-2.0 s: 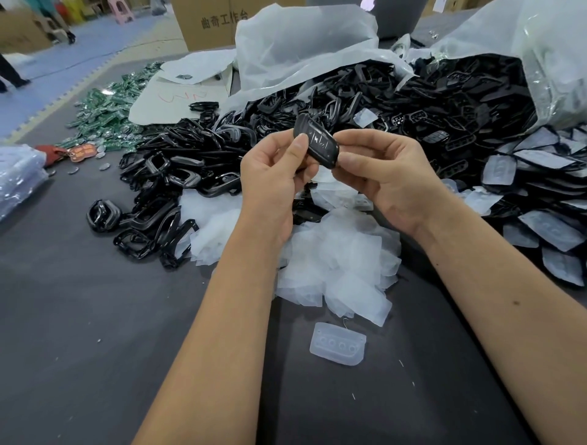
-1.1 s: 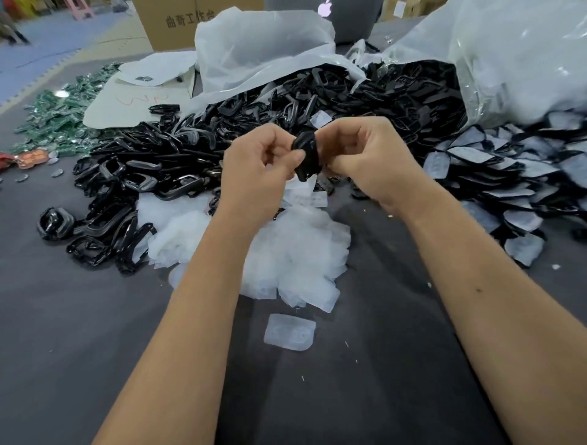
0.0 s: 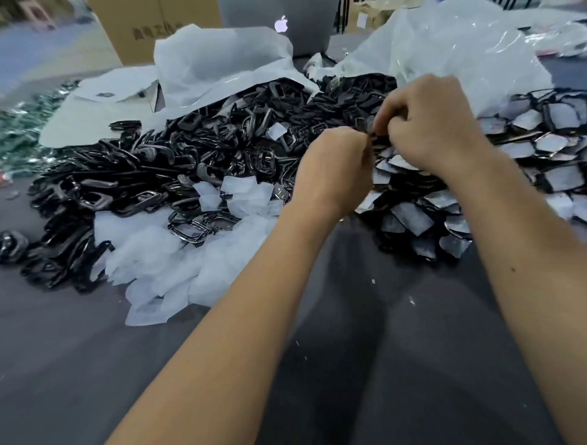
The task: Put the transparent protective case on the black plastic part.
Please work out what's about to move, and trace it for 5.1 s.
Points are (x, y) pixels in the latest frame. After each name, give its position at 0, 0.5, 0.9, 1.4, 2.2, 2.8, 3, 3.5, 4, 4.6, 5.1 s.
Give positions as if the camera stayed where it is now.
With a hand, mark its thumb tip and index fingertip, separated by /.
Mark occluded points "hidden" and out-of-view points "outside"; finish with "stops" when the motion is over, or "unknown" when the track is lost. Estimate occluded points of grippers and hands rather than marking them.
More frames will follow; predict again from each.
black key fob shell: hidden hidden (228, 174) (226, 174) (241, 173) (240, 175) (244, 175) (199, 164) (191, 162) (192, 165) (206, 165)
translucent silicone cover: hidden hidden hidden hidden hidden hidden hidden hidden (236, 200) (242, 202) (238, 158)
left hand: (364, 148)/(360, 158) (259, 175)/(262, 170) (220, 175)/(224, 169) (217, 186)/(218, 175) (222, 182)/(230, 170) (233, 182)/(229, 170) (235, 181)/(232, 171) (193, 170)/(185, 166) (186, 170)/(176, 168) (188, 170)/(178, 167) (203, 171)/(195, 164)
right hand: (408, 121)/(372, 129) (298, 165)/(278, 162) (268, 166)/(253, 156) (285, 172)/(275, 177) (255, 166)/(264, 159) (247, 171)/(259, 158) (254, 171)/(260, 169) (230, 196)/(235, 170) (224, 209)/(230, 198) (229, 204)/(229, 205) (244, 171)/(243, 161)

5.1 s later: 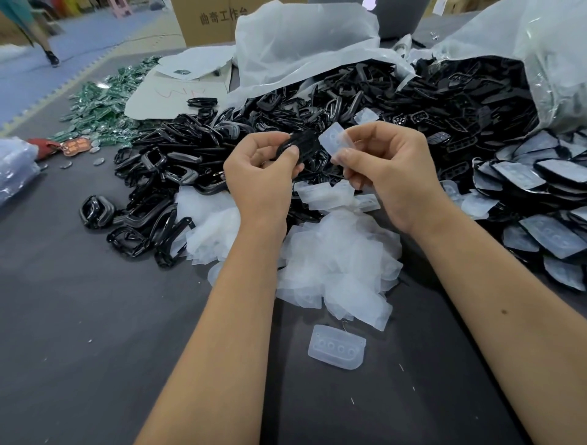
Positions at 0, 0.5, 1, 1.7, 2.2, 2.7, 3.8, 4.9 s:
black key fob shell: (297, 147) (317, 154) (318, 157) (330, 155) (332, 156) (331, 159) (330, 158) (326, 165)
translucent silicone cover: (336, 141) (379, 119) (342, 137) (331, 158) (332, 157) (330, 159) (330, 159) (326, 166)
left hand: (292, 154)/(287, 145) (309, 159)/(306, 149) (313, 162)/(311, 149) (308, 166)/(324, 147) (322, 161)/(327, 148) (324, 162)/(324, 150) (323, 160)/(321, 153) (318, 172)/(317, 161)
right hand: (340, 157)/(341, 145) (357, 134)/(377, 142) (350, 141)/(354, 138) (341, 146)/(350, 155) (345, 142)/(354, 152) (340, 148)/(353, 155) (337, 151)/(341, 154) (338, 157)/(338, 169)

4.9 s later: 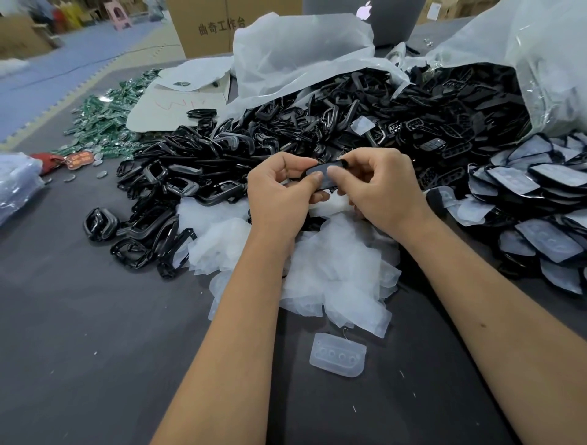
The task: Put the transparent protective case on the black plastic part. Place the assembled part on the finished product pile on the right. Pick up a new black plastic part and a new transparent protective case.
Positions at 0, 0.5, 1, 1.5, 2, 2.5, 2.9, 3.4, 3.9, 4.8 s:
black key fob shell: (324, 174) (327, 171) (329, 170) (338, 161) (322, 171) (323, 157) (322, 160) (328, 164) (447, 147) hidden
translucent silicone cover: (324, 175) (327, 172) (329, 171) (338, 159) (322, 168) hidden hidden hidden hidden hidden
left hand: (316, 181)/(315, 170) (319, 177)/(316, 169) (321, 177)/(318, 168) (314, 176)/(321, 172) (307, 166)/(312, 165) (305, 158)/(315, 161) (304, 160)/(317, 162) (308, 161)/(315, 165) (420, 150)/(436, 143) (446, 178)/(473, 172)
right hand: (335, 166)/(336, 178) (336, 165)/(334, 172) (339, 164)/(344, 167) (352, 158)/(353, 158) (330, 171)/(331, 161) (341, 162)/(335, 170) (342, 177)/(333, 161) (342, 190)/(337, 164) (465, 162)/(453, 142) (553, 138)/(495, 146)

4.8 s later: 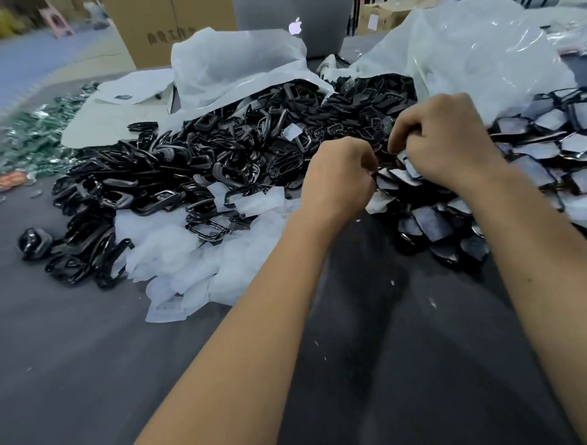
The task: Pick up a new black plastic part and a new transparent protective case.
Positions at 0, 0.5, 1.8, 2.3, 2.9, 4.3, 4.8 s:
small black button insert: hidden hidden hidden hidden hidden (244, 175) (254, 164)
glossy black plastic frame: hidden hidden hidden hidden (288, 181) hidden (271, 195)
left hand: (351, 175)/(374, 168) (231, 199)/(243, 183) (240, 179)/(255, 172) (230, 179)/(237, 171) (221, 186)/(230, 170) (226, 184)/(232, 164) (230, 182)/(236, 165)
right hand: (425, 138)/(386, 146) (297, 186)/(270, 167) (314, 178)/(300, 163) (273, 167)/(312, 174) (291, 168)/(283, 153) (247, 176)/(252, 168) (258, 166)/(263, 164)

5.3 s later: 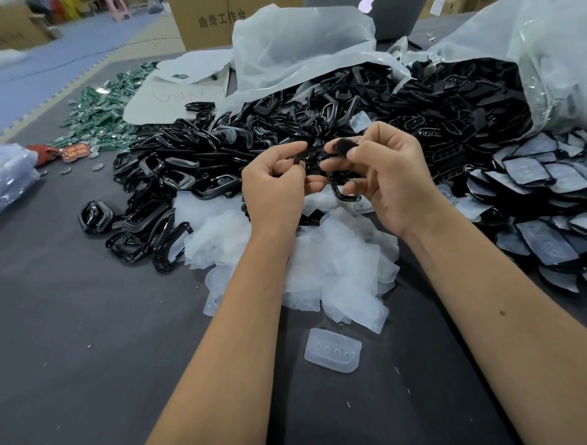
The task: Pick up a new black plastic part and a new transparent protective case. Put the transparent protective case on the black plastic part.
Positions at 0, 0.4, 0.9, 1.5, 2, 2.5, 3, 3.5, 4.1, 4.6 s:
black key fob shell: (312, 161) (322, 164) (271, 159) (296, 154) (320, 168) (320, 171) (321, 157) (322, 158) (271, 146) (262, 144)
small black button insert: (343, 147) (351, 131) (324, 142) (328, 154) (323, 165) (321, 170) hidden hidden hidden hidden
glossy black plastic frame: (344, 187) (345, 188) (342, 187) (344, 188) (344, 188) (343, 188) (341, 188) (343, 189) (383, 149) hidden
left hand: (293, 175)/(304, 149) (302, 166)/(303, 157) (266, 144)/(279, 152) (294, 161)/(315, 149) (300, 165)/(318, 157) (302, 171)/(322, 155) (320, 166)/(322, 150) (314, 167)/(319, 151) (265, 155)/(263, 142) (258, 154)/(254, 143)
right hand: (346, 155)/(362, 155) (354, 144)/(355, 143) (331, 156)/(331, 152) (340, 157)/(342, 155) (335, 161)/(342, 160) (334, 163)/(338, 161) (330, 162)/(337, 162) (330, 157)/(346, 161) (365, 143)/(385, 130) (287, 208)/(302, 186)

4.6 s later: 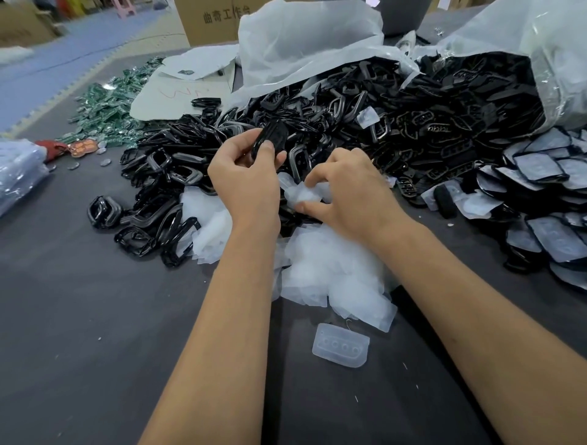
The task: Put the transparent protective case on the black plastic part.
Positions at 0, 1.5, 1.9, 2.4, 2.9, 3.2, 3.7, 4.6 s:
black key fob shell: (270, 139) (310, 147) (333, 190) (323, 174) (325, 173) (319, 164) (324, 167) (330, 163)
translucent silicone cover: hidden (326, 194) (345, 158) (358, 142) (335, 160) (332, 158) (332, 166) (332, 163)
left hand: (265, 149)/(262, 138) (302, 155)/(303, 143) (324, 193)/(332, 179) (314, 183)/(321, 170) (329, 167)/(333, 159) (304, 153)/(328, 153) (307, 147)/(333, 153) (325, 166)/(333, 152)
right hand: (294, 204)/(309, 182) (332, 187)/(332, 186) (342, 164)/(340, 165) (359, 145)/(359, 151) (340, 160)/(347, 158) (343, 150)/(341, 149) (342, 155)/(356, 159) (343, 152)/(358, 154)

